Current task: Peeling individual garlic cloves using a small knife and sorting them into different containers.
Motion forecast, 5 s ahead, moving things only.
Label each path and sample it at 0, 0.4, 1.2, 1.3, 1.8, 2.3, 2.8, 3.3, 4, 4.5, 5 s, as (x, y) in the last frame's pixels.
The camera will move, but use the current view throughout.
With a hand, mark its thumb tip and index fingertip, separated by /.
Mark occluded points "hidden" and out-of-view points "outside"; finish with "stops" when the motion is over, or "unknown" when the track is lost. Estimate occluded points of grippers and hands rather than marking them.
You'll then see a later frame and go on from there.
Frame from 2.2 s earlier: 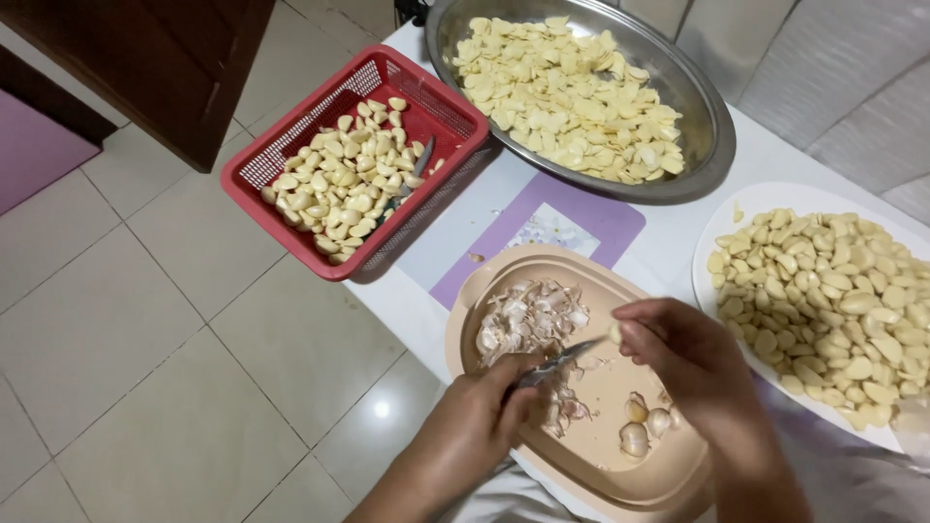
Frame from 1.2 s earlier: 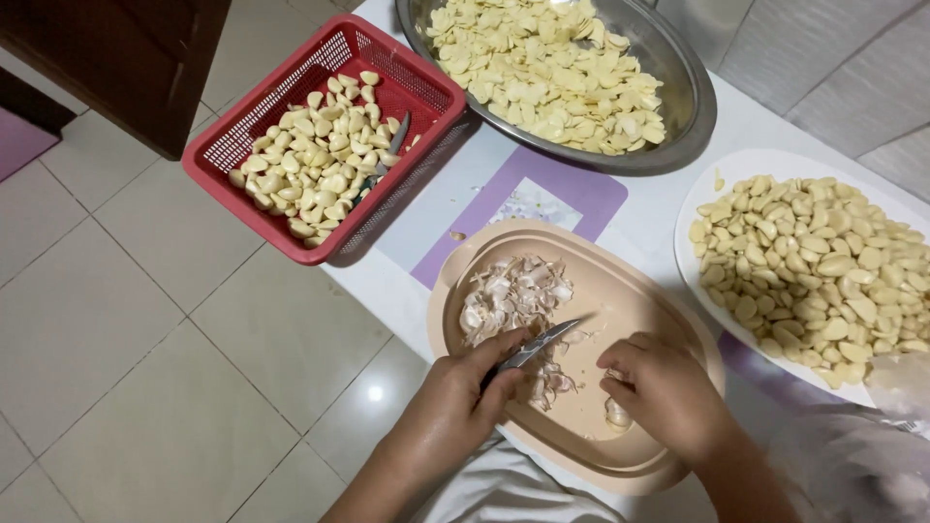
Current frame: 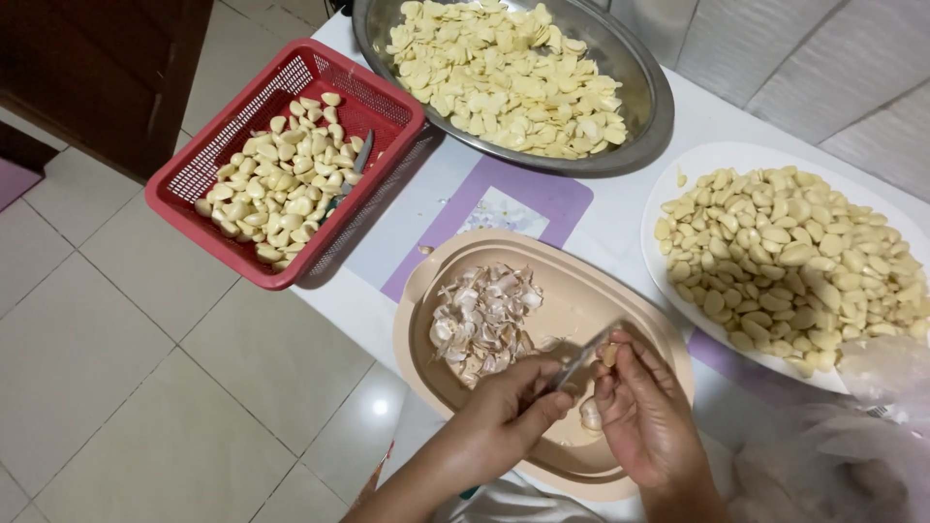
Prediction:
small knife with green handle: (567, 372) (576, 391) (561, 390) (562, 388) (556, 383) (517, 339) (507, 350) (521, 379) (522, 384) (525, 380) (527, 388)
small garlic clove: (607, 353) (600, 361) hidden hidden hidden (561, 364) (551, 352) (550, 357) (551, 362) stops
left hand: (563, 404)/(570, 383) (565, 413)/(590, 362) (546, 412)/(578, 373) (545, 409)/(571, 370) (539, 405)/(565, 370) (509, 365)/(530, 327) (503, 375)/(521, 331) (517, 406)/(538, 348) (517, 415)/(536, 358) (516, 405)/(540, 362) (512, 418)/(541, 369)
right hand: (626, 355)/(617, 332) (614, 361)/(612, 324) (589, 359)/(577, 342) (590, 361)/(583, 343) (584, 359)/(566, 344) (572, 378)/(561, 346) (563, 360)/(562, 334) (563, 367)/(557, 327) (564, 372)/(555, 346) stops

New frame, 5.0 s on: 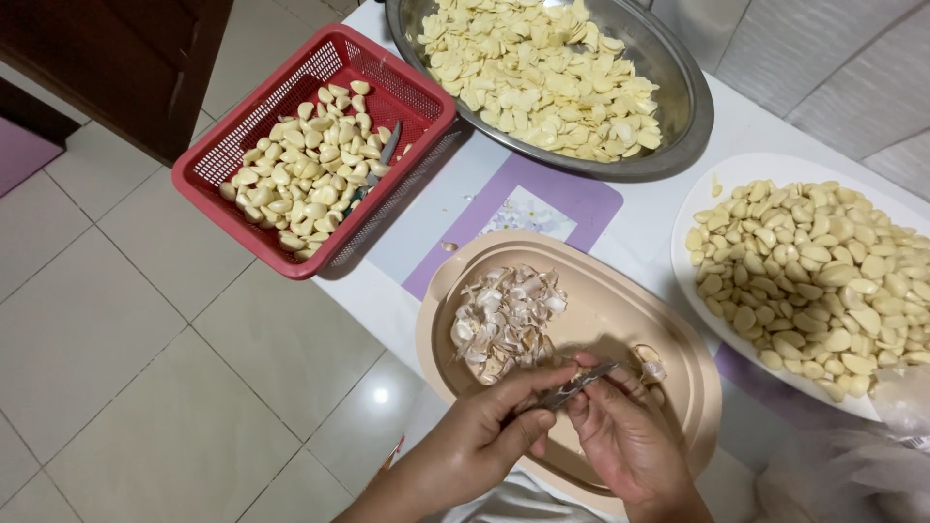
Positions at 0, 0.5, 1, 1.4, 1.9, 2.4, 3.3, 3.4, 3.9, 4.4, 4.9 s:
small knife with green handle: (558, 395) (553, 395) (556, 390) (568, 404) (540, 378) (549, 388) (553, 389) (556, 386) (549, 390) (552, 395) (544, 390)
left hand: (542, 424)/(573, 376) (537, 412)/(568, 376) (545, 416)/(569, 372) (547, 434)/(577, 389) (533, 409)/(546, 351) (541, 416)/(564, 365) (545, 419)/(570, 363) (541, 413)/(566, 364) (540, 419)/(565, 358) (542, 420)/(569, 365) (533, 404)/(568, 366)
right hand: (594, 381)/(584, 359) (598, 381)/(588, 355) (588, 388)/(592, 355) (590, 392)/(584, 365) (586, 387)/(585, 362) (580, 395)/(591, 365) (580, 395)/(599, 360) (581, 392)/(595, 364) (586, 381)/(602, 327) (588, 389)/(604, 332) (589, 388)/(605, 330)

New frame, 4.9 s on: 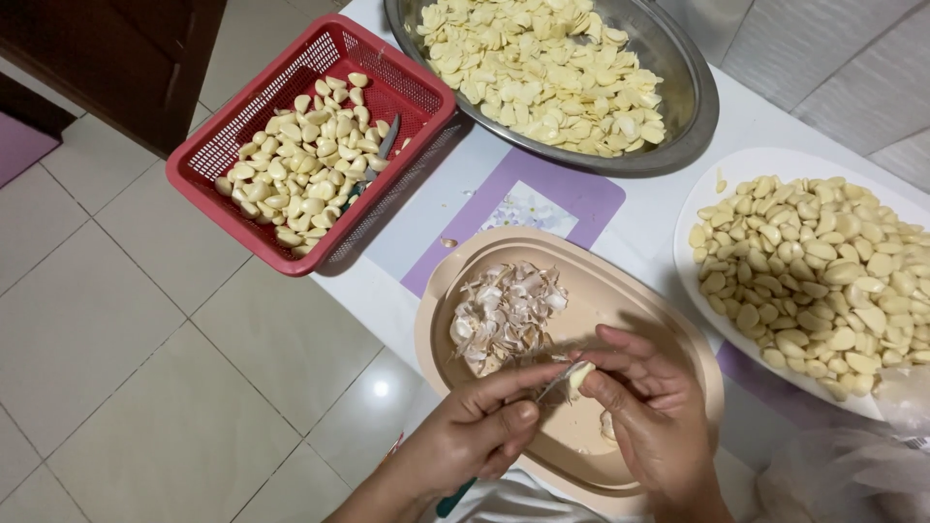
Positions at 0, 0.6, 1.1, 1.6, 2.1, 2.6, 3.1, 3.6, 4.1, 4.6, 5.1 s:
small knife with green handle: (543, 391) (549, 390) (534, 379) (535, 379) (543, 388) (543, 387) (514, 358) (543, 380) (532, 383) (534, 384) (497, 364)
small garlic clove: (580, 378) (585, 369) (588, 363) (583, 363) (578, 371) (571, 367) (581, 354) (570, 352) (561, 355) (565, 366) (572, 351)
left hand: (532, 405)/(568, 367) (539, 418)/(568, 370) (531, 404)/(549, 355) (528, 406)/(544, 349) (540, 420)/(561, 364) (536, 406)/(560, 354) (510, 374)/(526, 323) (537, 408)/(561, 341) (519, 407)/(548, 354) (521, 399)/(551, 358) (489, 380)/(514, 340)
right hand: (588, 389)/(605, 331) (577, 393)/(592, 330) (586, 387)/(607, 337) (591, 383)/(603, 344) (582, 389)/(593, 351) (574, 387)/(584, 351) (596, 369)/(596, 333) (587, 370)/(579, 338) (575, 375)/(575, 360) (579, 378)/(572, 354) (589, 363)/(579, 337)

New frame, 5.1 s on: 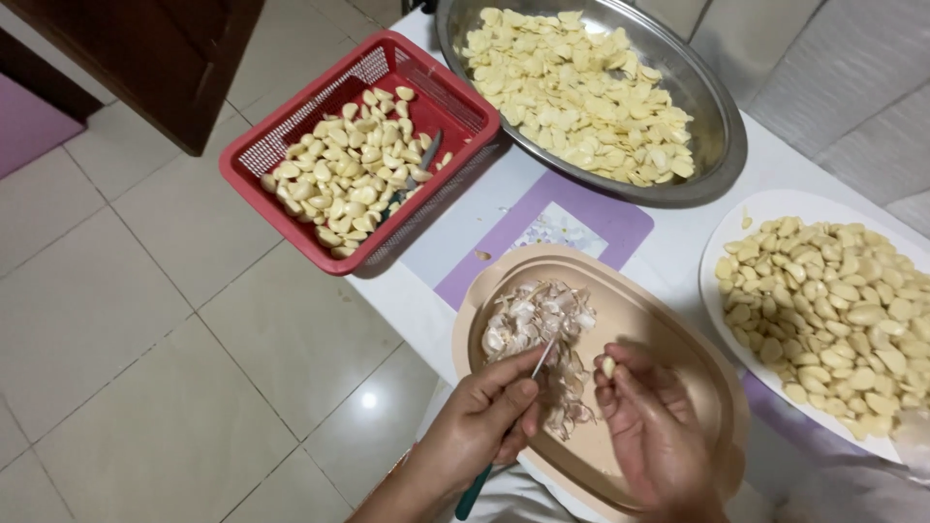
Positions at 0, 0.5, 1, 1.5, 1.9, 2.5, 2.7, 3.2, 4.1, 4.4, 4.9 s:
small knife with green handle: (535, 372) (543, 384) (557, 387) (611, 410) (618, 414) (597, 404) (596, 402) (570, 368) (598, 401) (587, 393) (604, 413)
plump garlic clove: hidden (654, 403) (643, 392) (628, 394) (631, 398) (616, 396) (611, 395) (620, 382) (610, 382) (607, 382) (620, 381)
left hand: (528, 386)/(551, 350) (538, 400)/(558, 359) (552, 403)/(562, 371) (601, 444)/(629, 385) (599, 450)/(627, 389) (592, 433)/(611, 395) (585, 416)/(608, 388) (567, 397)/(577, 352) (595, 432)/(611, 390) (578, 406)/(600, 376) (594, 437)/(613, 397)
right hand: (623, 379)/(615, 353) (621, 252)/(602, 210) (642, 400)/(638, 384) (621, 413)/(619, 377) (623, 412)/(628, 379) (618, 413)/(629, 395) (614, 411)/(624, 389) (626, 398)/(624, 370) (606, 415)/(613, 381) (606, 403)/(605, 368) (631, 393)/(610, 367)

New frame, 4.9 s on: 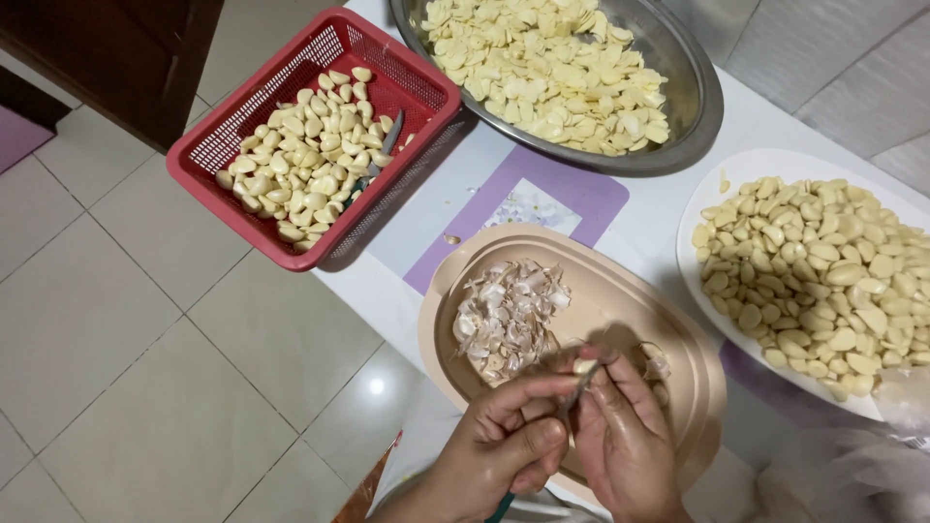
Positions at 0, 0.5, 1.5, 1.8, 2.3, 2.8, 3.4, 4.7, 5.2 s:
small knife with green handle: (568, 402) (548, 387) (554, 387) (554, 388) (528, 379) (529, 363) (559, 387) (512, 345) (517, 366)
plump garlic clove: (584, 368) (594, 357) (580, 376) (578, 370) (582, 363) (592, 349) (578, 358) (572, 358) hidden
left hand: (558, 428)/(577, 385) (538, 417)/(548, 373) (538, 407)/(563, 369) (541, 405)/(566, 368) (524, 391)/(544, 352) (527, 395)/(537, 342) (553, 415)/(571, 349) (501, 377)/(519, 342) (504, 398)/(523, 358)
right hand: (598, 378)/(575, 353) (609, 359)/(602, 333) (590, 393)/(588, 362) (575, 395)/(578, 363) (590, 370)/(584, 347) (607, 358)/(600, 332) (591, 373)/(587, 340) (589, 369)/(595, 317) (448, 214)/(426, 122)

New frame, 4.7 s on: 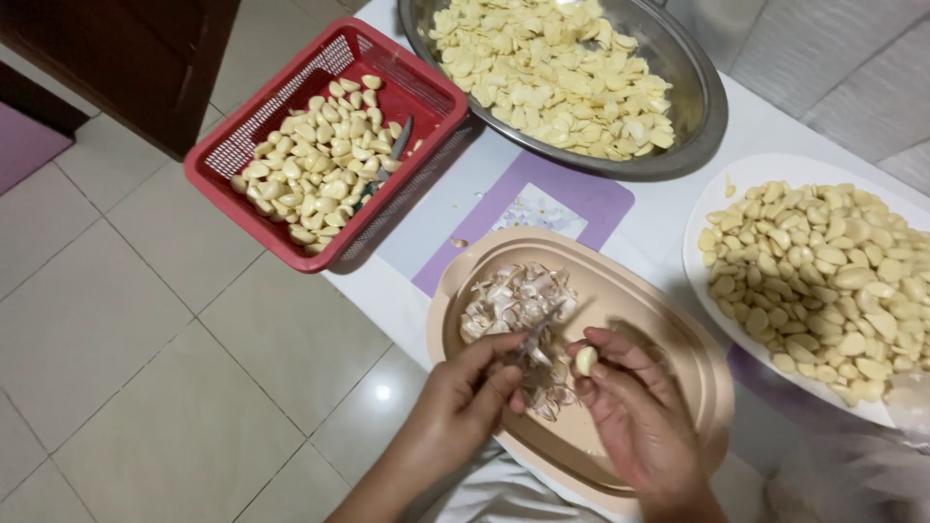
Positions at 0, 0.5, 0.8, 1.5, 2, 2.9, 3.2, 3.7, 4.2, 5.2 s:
small knife with green handle: (526, 346) (531, 366) (523, 374) (561, 391) (579, 399) (584, 392) (587, 385) (588, 390) (577, 388) (565, 393)
large unpeeled garlic piece: hidden (629, 438) (629, 438) (630, 430) (598, 414) (615, 415) (632, 403) (600, 393) (605, 402) (599, 404)
left hand: (514, 377)/(532, 343) (518, 397)/(536, 359) (516, 403)/(535, 350) (556, 419)/(564, 364) (598, 441)/(590, 394) (607, 413)/(599, 411) (604, 405)/(605, 408) (612, 413)/(625, 396) (605, 424)/(608, 404) (591, 414)/(584, 422)
right hand: (602, 372)/(609, 320) (470, 213)/(450, 125) (632, 332)/(614, 311) (626, 444)/(627, 431) (619, 422)/(613, 412) (615, 434)/(614, 399) (632, 415)/(631, 389) (620, 413)/(605, 379) (607, 425)/(614, 387) (593, 426)/(592, 377)

